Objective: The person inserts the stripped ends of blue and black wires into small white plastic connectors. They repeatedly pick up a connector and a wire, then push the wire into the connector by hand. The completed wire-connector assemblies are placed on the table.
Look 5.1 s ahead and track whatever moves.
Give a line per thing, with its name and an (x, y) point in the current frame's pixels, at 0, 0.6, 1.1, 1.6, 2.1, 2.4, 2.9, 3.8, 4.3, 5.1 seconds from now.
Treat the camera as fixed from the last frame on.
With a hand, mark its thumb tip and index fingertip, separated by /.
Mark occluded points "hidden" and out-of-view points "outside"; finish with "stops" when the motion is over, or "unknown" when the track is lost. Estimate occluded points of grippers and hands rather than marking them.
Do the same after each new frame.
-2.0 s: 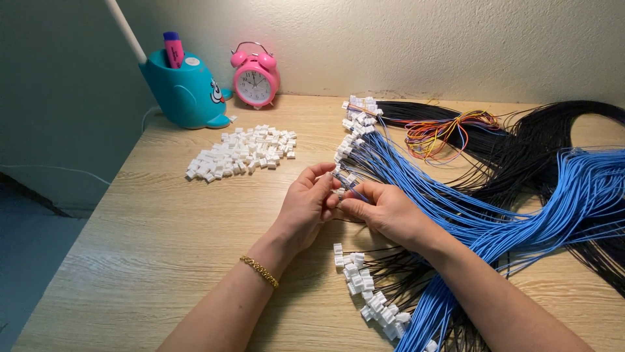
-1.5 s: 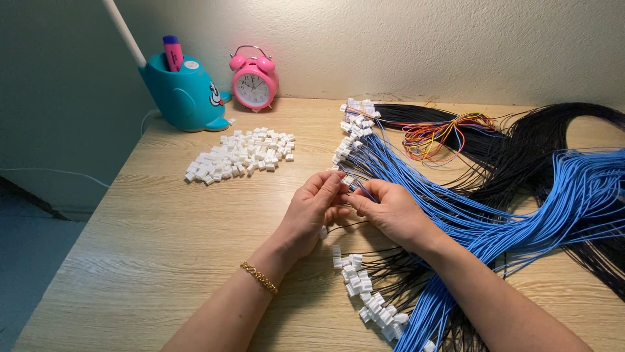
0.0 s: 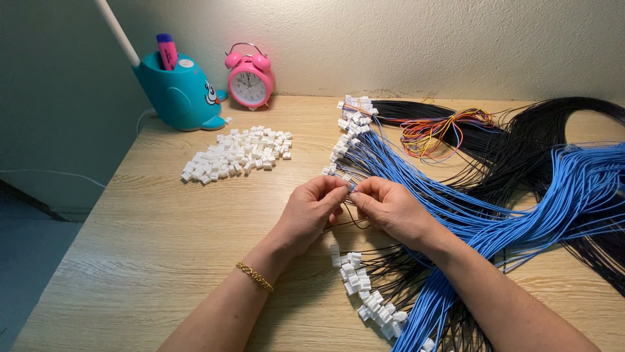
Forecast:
few blue wires: (355, 188) (354, 185) (356, 185) (357, 185) (359, 188) (359, 180) (340, 216) (353, 187) stops
left hand: (350, 189)/(349, 188) (338, 186)/(346, 179) (337, 184)/(345, 179) (340, 184)/(346, 181) (344, 187)/(346, 183) (342, 185)/(344, 181) (334, 179)/(337, 176) (341, 181)/(345, 179) (344, 184)/(349, 185) (341, 185)/(347, 186)
right hand: (353, 196)/(350, 198) (352, 191)/(352, 197) (355, 191)/(355, 195) (355, 193)/(359, 199) (351, 193)/(353, 199) (360, 180)/(355, 183) (339, 226)/(344, 220) (361, 187)/(357, 194) (360, 186)/(356, 199) (351, 192)/(353, 191)

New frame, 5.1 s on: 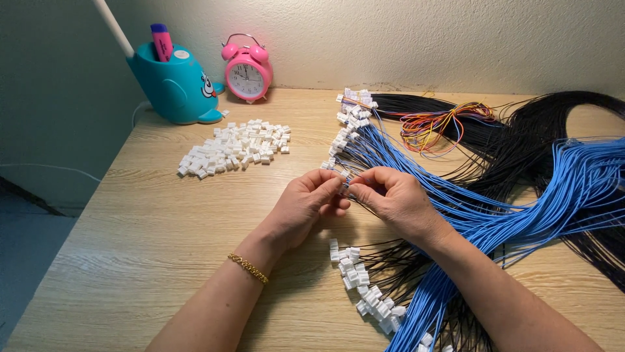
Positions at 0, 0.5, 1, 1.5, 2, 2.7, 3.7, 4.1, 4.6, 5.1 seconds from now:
bunch of white connectors on black wires: (343, 180) (342, 183) (346, 181) (345, 175) (343, 177) (345, 185) (353, 198) (348, 189) (344, 186) (344, 185)
few blue wires: (352, 184) (351, 186) (352, 182) (354, 176) (370, 226) (366, 191) (359, 197) (354, 190) stops
left hand: (341, 179)/(346, 180) (337, 177)/(343, 175) (342, 178)/(343, 175) (340, 176)/(341, 171) (341, 182)/(342, 172) (343, 184)/(346, 177) (355, 197)/(356, 191) (349, 188)/(350, 184) (342, 183)/(344, 178) (340, 181)/(342, 177)
right hand: (350, 187)/(352, 185) (352, 191)/(356, 190) (350, 193)/(354, 193) (358, 173)/(355, 180) (368, 254)/(375, 250) (359, 192)/(367, 173) (355, 201)/(368, 206) (360, 195)/(367, 196) (360, 193)/(362, 198) (359, 191)/(359, 198)

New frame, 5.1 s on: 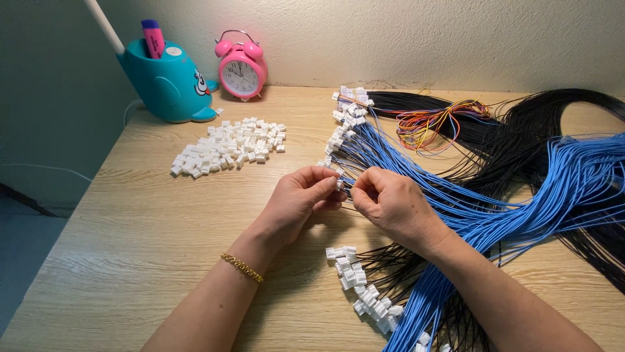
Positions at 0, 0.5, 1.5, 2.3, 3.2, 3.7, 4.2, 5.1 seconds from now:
bunch of white connectors on black wires: (340, 184) (342, 186) (354, 206) (339, 203) (338, 203) (340, 200) (334, 195) (339, 198)
small bunch of blue wires: hidden hidden hidden (385, 349) (370, 277) (370, 225) (362, 191) (377, 186)
left hand: (336, 180)/(338, 176) (340, 183)/(341, 178) (342, 179)/(360, 190) (362, 206)/(362, 205) (359, 206)/(363, 206) (358, 204)/(362, 196) (353, 196)/(354, 191) (345, 201)/(352, 181)
right hand: (355, 190)/(355, 196) (349, 191)/(350, 195) (377, 230)/(386, 228) (375, 346)/(381, 343) (380, 285)/(370, 281) (376, 240)/(365, 245) (367, 200)/(364, 205) (363, 195)/(364, 199)

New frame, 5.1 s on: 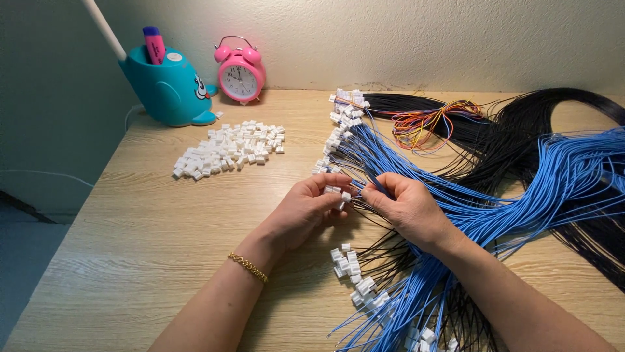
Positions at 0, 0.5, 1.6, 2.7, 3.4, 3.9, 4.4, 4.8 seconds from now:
small bunch of blue wires: (375, 183) (378, 184) (376, 190) (384, 173) (357, 187) (360, 187) (370, 186) (373, 188)
left hand: (344, 199)/(350, 179) (352, 195)/(353, 189) (352, 195)/(354, 180) (356, 192)/(352, 186) (349, 185)/(349, 183) (356, 192)/(353, 189) (353, 187)/(352, 187) (339, 182)/(345, 177)
right hand: (362, 192)/(362, 196) (365, 194)/(365, 197) (364, 202)/(370, 204) (378, 175)/(372, 182) (359, 197)/(349, 203) (361, 197)/(353, 204) (359, 193)/(355, 196) (361, 195)/(360, 196)

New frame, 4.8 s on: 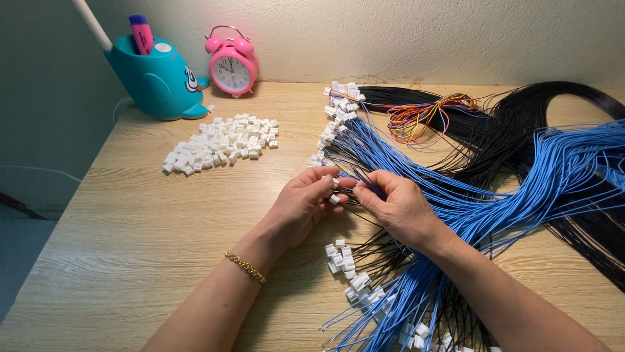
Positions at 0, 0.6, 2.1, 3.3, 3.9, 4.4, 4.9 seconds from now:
small bunch of blue wires: (368, 183) (368, 183) (365, 183) (380, 168) (354, 181) (353, 183) (363, 180)
left hand: (334, 177)/(340, 172) (341, 186)/(345, 177) (343, 185)/(347, 180) (348, 183)/(349, 180) (340, 175)/(343, 174) (351, 187)/(351, 184) (339, 177)/(345, 176)
right hand: (356, 190)/(355, 191) (358, 191)/(357, 193) (362, 192)/(364, 194) (370, 169)/(363, 170) (357, 190)/(348, 202) (355, 193)/(348, 204) (354, 184)/(355, 190)

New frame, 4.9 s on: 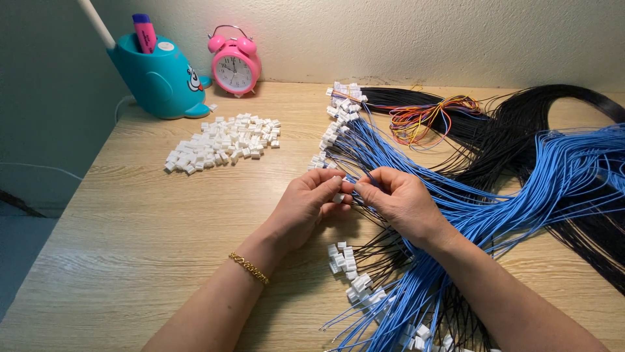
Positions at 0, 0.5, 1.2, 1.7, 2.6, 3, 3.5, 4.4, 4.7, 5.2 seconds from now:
small bunch of blue wires: (365, 181) (371, 182) (362, 183) (361, 185) (367, 181) (373, 181) (370, 181) (367, 183) (363, 182) (377, 169)
right hand: (356, 185)/(357, 191) (357, 188)/(360, 192) (353, 191)/(360, 194) (354, 191)/(359, 197) (358, 191)/(361, 197) (354, 197)/(360, 201) (352, 194)/(358, 199) (354, 191)/(359, 196) (353, 187)/(355, 194) (367, 169)/(364, 175)

